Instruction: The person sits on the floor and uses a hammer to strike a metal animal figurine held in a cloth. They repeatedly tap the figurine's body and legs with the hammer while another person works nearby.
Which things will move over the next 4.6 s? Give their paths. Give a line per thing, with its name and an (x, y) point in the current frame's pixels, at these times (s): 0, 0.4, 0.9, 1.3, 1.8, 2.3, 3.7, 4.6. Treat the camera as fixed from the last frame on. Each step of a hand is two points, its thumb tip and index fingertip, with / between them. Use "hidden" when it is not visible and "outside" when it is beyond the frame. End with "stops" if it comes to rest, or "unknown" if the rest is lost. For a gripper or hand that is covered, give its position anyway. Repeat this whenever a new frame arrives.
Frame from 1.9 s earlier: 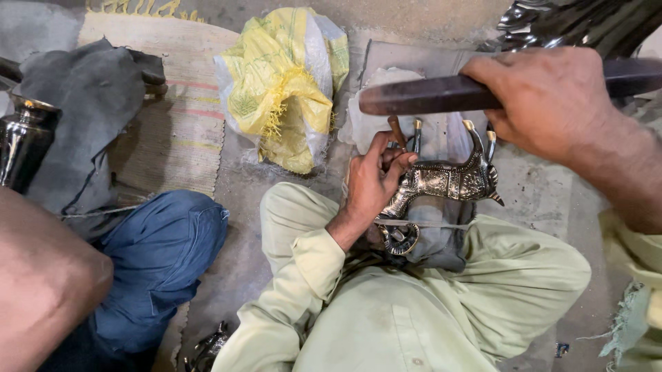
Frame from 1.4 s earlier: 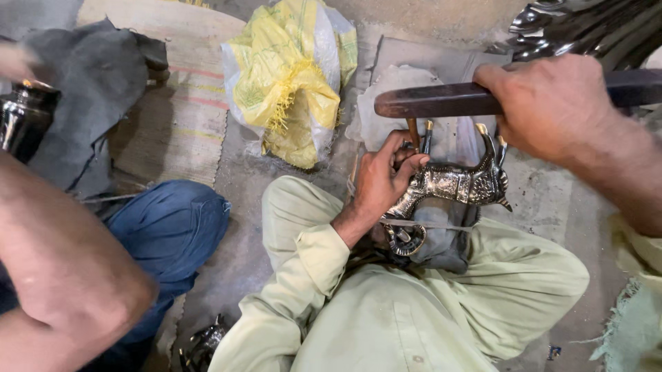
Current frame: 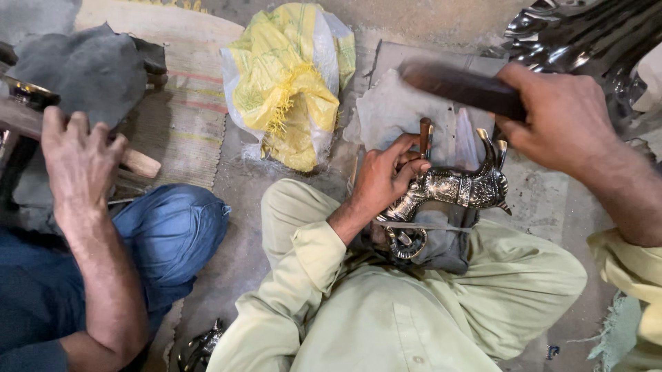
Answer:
dark wooden striking stick: (502, 98) (511, 123) (505, 117) (513, 90) (516, 79) (512, 89) (528, 79) (530, 228)
small brown-handled chisel: (425, 142) (387, 128) (406, 144) (409, 140) (414, 142) (408, 141) (413, 146) (390, 150)
left hand: (425, 163)/(420, 142) (401, 151)/(394, 132) (412, 160)/(406, 141) (413, 157)/(410, 136) (415, 159)/(413, 139) (409, 156)/(408, 136) (411, 159)/(408, 141) (402, 175)/(401, 152)
right hand: (507, 125)/(502, 96) (510, 152)/(520, 128) (508, 130)/(511, 106) (523, 115)/(508, 81) (520, 105)/(516, 71) (520, 104)/(508, 77) (533, 112)/(521, 77) (502, 238)/(507, 226)

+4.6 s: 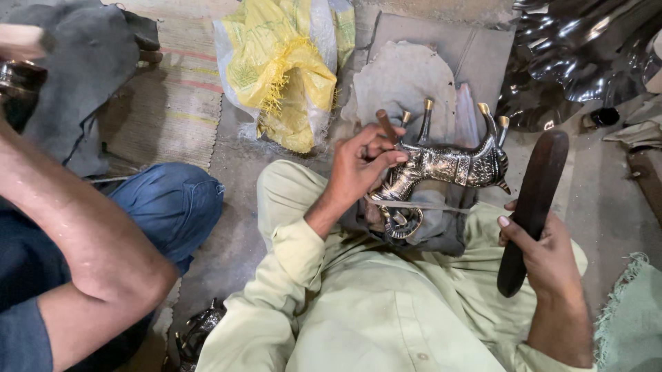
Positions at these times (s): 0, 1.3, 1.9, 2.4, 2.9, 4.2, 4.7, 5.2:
dark wooden striking stick: (532, 212) (545, 88) (540, 106) (548, 102) (558, 115) hidden (479, 246) (479, 240)
small brown-handled chisel: (389, 130) (419, 132) (422, 134) (425, 135) (391, 124) hidden (382, 137) (383, 112)
left hand: (401, 156)/(400, 132) (414, 146)/(414, 121) (418, 148)/(417, 124) (417, 150)/(423, 124) (401, 136)/(400, 118) unknown
right hand: (502, 222)/(508, 211) (564, 116)/(557, 77) (559, 111)/(555, 80) (571, 120)/(568, 88) (578, 132)/(579, 113) (459, 213)/(456, 215) (459, 214)/(457, 214) (460, 214)/(460, 220)

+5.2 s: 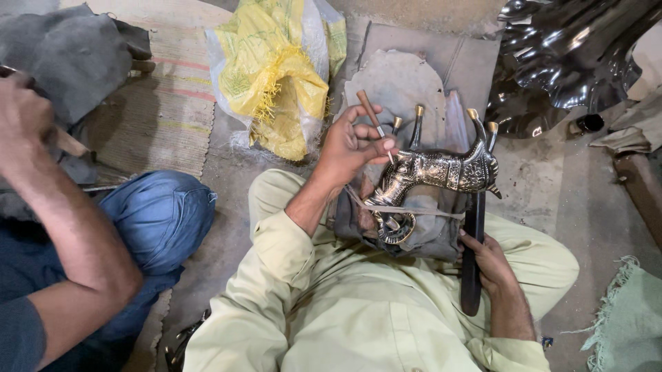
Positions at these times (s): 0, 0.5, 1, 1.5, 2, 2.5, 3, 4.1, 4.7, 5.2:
dark wooden striking stick: (473, 246) (503, 236) (563, 158) (540, 128) (561, 120) (535, 129) (519, 97) (515, 91) (515, 84) (514, 75)
small brown-handled chisel: (374, 120) (428, 115) (439, 125) (440, 129) (440, 130) (416, 121) (417, 123) (408, 123) stops
left hand: (387, 140)/(382, 112) (423, 150)/(426, 123) (429, 151)/(431, 128) (427, 149)/(435, 126) (426, 151)/(435, 128) (415, 148)/(412, 122) (416, 146)/(411, 126) stops
right hand: (453, 220)/(453, 226) (490, 219)/(481, 204) (527, 173)/(545, 161) (549, 142)/(559, 114) (560, 149)/(569, 119) (548, 149)/(547, 117) (540, 123)/(532, 88) (534, 112)/(527, 73) (518, 100)/(509, 60) (522, 102)/(518, 64)

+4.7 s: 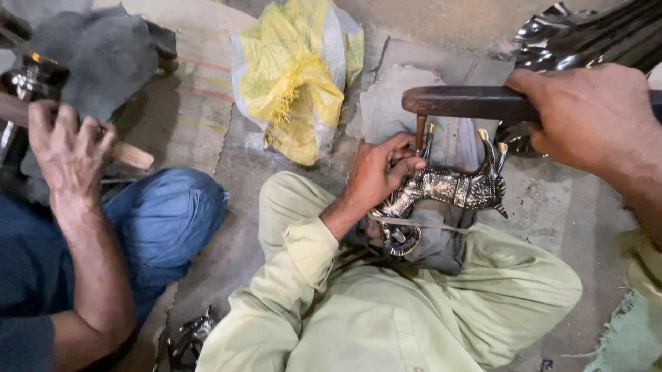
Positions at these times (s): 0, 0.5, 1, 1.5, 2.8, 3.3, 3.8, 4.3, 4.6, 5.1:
dark wooden striking stick: (528, 104) (528, 96) (533, 112) (518, 101) (524, 112) (522, 94) (521, 118) (522, 206) (509, 234) (515, 266)
small brown-handled chisel: (420, 135) (421, 136) (403, 137) (406, 146) (412, 149) (412, 142) (385, 138) (452, 179) (448, 200) (457, 205)
left hand: (421, 161)/(416, 140) (421, 161)/(419, 141) (416, 162)/(412, 145) (416, 166)/(408, 150) (419, 166)/(413, 149) (420, 167)/(415, 149) (406, 159)/(400, 140) (431, 191)/(451, 173) (427, 197)/(452, 186) (427, 201)/(450, 192)
right hand: (530, 120)/(523, 81) (534, 123)/(531, 86) (541, 131)/(528, 99) (528, 125)/(511, 89) (544, 131)/(529, 98) (537, 123)/(510, 85) (540, 146)/(525, 113) (503, 235)/(513, 207) (491, 250)/(521, 233) (498, 275)/(524, 258)

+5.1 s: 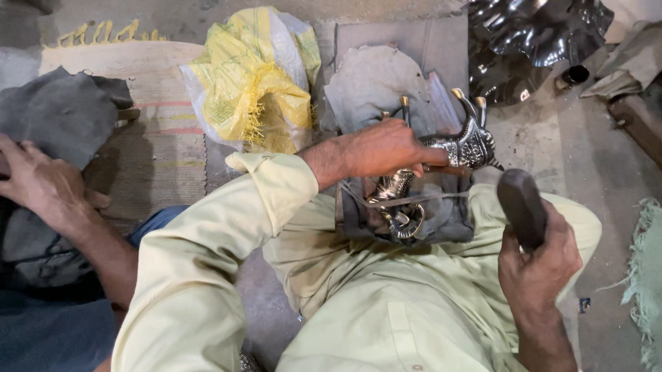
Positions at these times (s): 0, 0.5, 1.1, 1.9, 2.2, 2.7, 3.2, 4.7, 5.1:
dark wooden striking stick: (525, 215) (538, 211) (528, 203) (517, 216) (510, 205) (527, 166) (562, 158) (550, 147) (531, 155)
small brown-handled chisel: (451, 170) (449, 168) (449, 170) (433, 125) (442, 146) (437, 149) (441, 147) (439, 137) (436, 136)
left hand: (421, 176)/(441, 160) (424, 177)/(443, 160) (427, 179)/(447, 161) (425, 153)/(432, 123) (427, 167)/(438, 140) (424, 165)/(433, 141) (424, 166)/(434, 142) (422, 159)/(436, 132) (419, 152)/(434, 127)
right hand: (512, 228)/(531, 204) (519, 223)/(550, 201) (533, 228)/(553, 207) (495, 227)/(503, 212) (494, 225)/(504, 205) (540, 183)/(547, 154) (545, 180)/(553, 152) (548, 167)/(565, 139) (534, 179)/(540, 147)

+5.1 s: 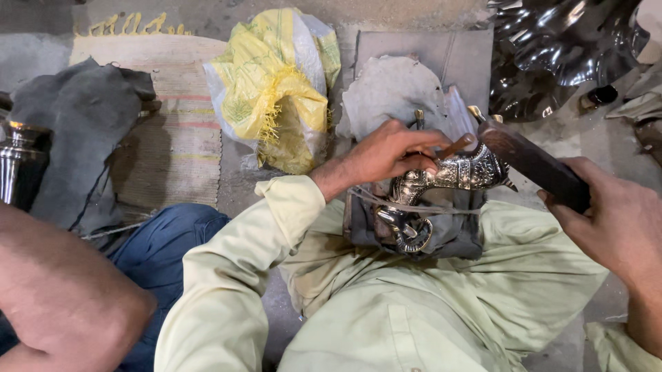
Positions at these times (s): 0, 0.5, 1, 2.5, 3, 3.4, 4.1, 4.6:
dark wooden striking stick: (548, 176) (550, 169) (579, 163) (495, 87) (496, 84) (497, 82) (512, 189) (468, 215)
small brown-handled chisel: (451, 150) (455, 154) (456, 156) (404, 142) (408, 139) (411, 139) (352, 142) (381, 143)
engraved metal ram figurine: (448, 173) (448, 173) (448, 173) (448, 173) (448, 173) (448, 173) (448, 173) (435, 168)
left hand: (433, 165)/(450, 141) (433, 171)/(453, 148) (435, 176)/(454, 150) (420, 155)/(405, 142) (423, 155)/(407, 139) (424, 156)/(409, 142) (366, 151)/(368, 144) (394, 146)/(395, 152)
right hand: (550, 201)/(559, 168) (560, 179)/(575, 159) (561, 181)/(569, 154) (515, 96)/(486, 69) (514, 94)/(493, 68) (513, 87)/(497, 53) (490, 222)/(488, 199) (439, 242)/(443, 234)

